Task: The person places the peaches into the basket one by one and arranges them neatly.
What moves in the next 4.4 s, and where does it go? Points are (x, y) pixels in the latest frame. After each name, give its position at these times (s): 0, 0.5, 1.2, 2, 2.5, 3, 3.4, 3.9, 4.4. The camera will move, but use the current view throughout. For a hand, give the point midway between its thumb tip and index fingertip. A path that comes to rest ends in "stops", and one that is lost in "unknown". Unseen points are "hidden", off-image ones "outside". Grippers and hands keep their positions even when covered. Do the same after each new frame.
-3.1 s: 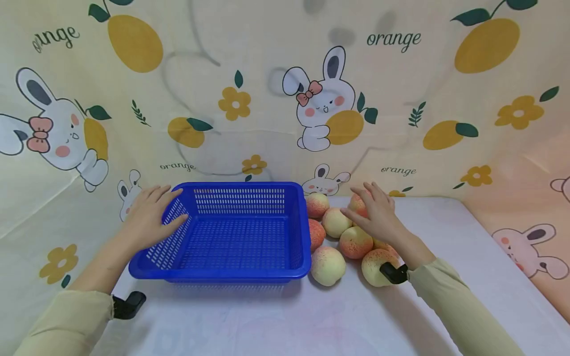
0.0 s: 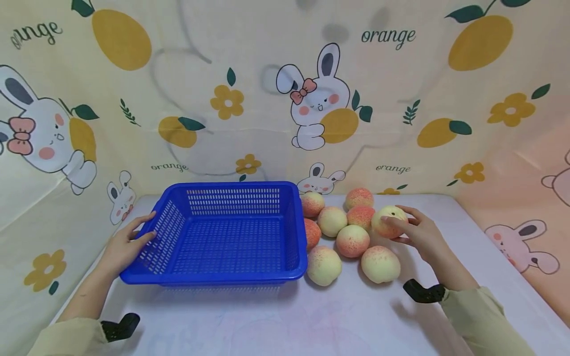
yellow and pink peach: (389, 222) (364, 204) (335, 196) (295, 190) (270, 192) (259, 198) (256, 206) (196, 217) (196, 217)
right hand: (394, 210) (370, 194) (342, 186) (306, 181) (281, 183) (271, 189) (268, 197) stops

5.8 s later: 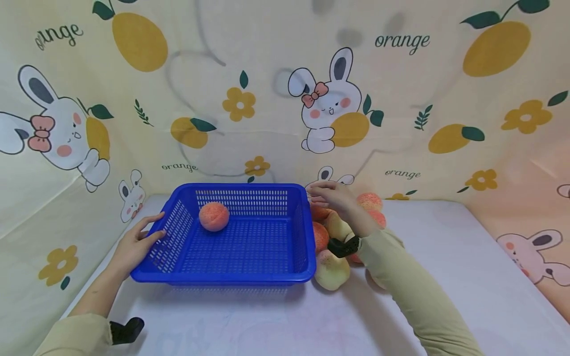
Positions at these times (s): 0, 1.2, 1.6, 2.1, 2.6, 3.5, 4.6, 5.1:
pink and cream peach: (320, 210) (320, 210) (320, 210) (320, 206) (321, 204) (325, 190) (285, 181) (269, 188)
right hand: (315, 189) (333, 196) (328, 195) (326, 198) (327, 200) (332, 184) (291, 175) (275, 183)

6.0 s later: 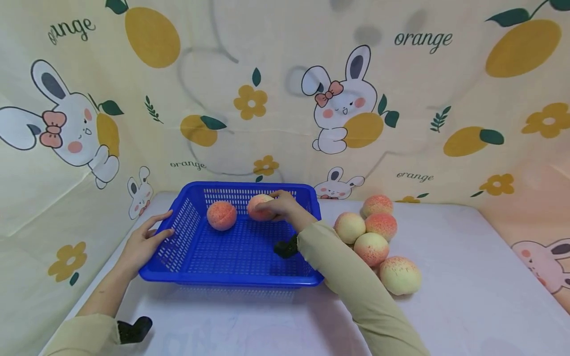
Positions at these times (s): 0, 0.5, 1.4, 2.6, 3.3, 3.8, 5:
pink and cream peach: (261, 208) (252, 216) stops
right hand: (267, 201) (258, 211) (264, 204) (308, 207) (332, 225) (340, 243) (342, 266)

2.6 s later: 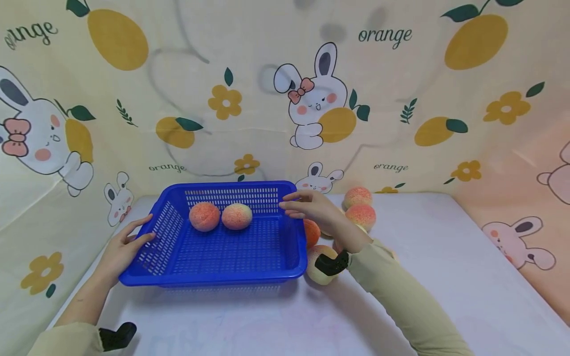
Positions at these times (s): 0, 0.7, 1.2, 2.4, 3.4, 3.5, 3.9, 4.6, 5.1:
pale yellow peach: (322, 266) (322, 266) (322, 266) (321, 265) (329, 255) (330, 253) (332, 247) (315, 225) (292, 208)
right hand: (288, 202) (312, 218) (320, 235) (324, 257) (334, 247) (335, 245) (336, 239) (321, 214) (297, 198)

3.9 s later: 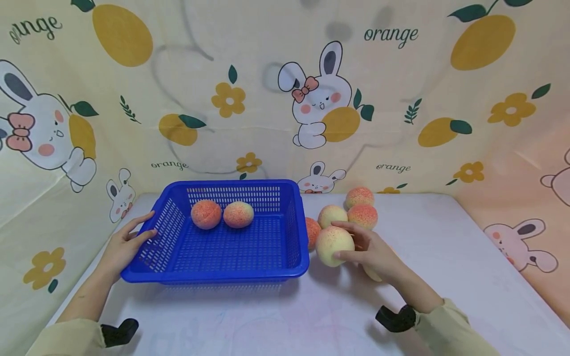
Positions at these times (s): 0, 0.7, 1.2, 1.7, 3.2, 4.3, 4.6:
pale yellow peach: (335, 246) (319, 225) (296, 207) (279, 196) (263, 205) (267, 215) (268, 215)
right hand: (338, 238) (323, 214) (299, 197) (281, 187) (267, 198) (269, 201) (273, 199)

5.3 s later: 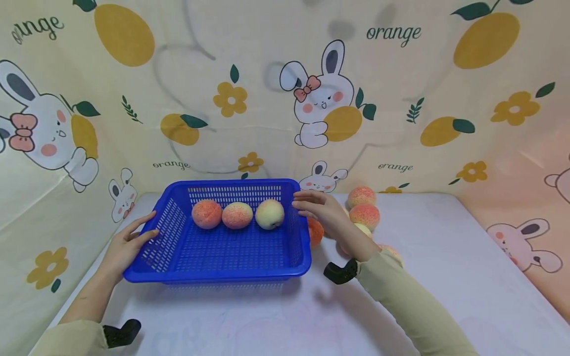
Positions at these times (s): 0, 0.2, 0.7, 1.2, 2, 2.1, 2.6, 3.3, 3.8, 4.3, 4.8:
red-orange peach: (314, 232) (314, 232) (314, 232) (314, 232) (316, 236) (315, 237) (316, 239) (319, 236) (323, 234) (326, 224) (317, 209)
right hand: (300, 199) (305, 201) (318, 209) (319, 218) (318, 229) (318, 230) (318, 234) (323, 232) (328, 230) (334, 218) (326, 202)

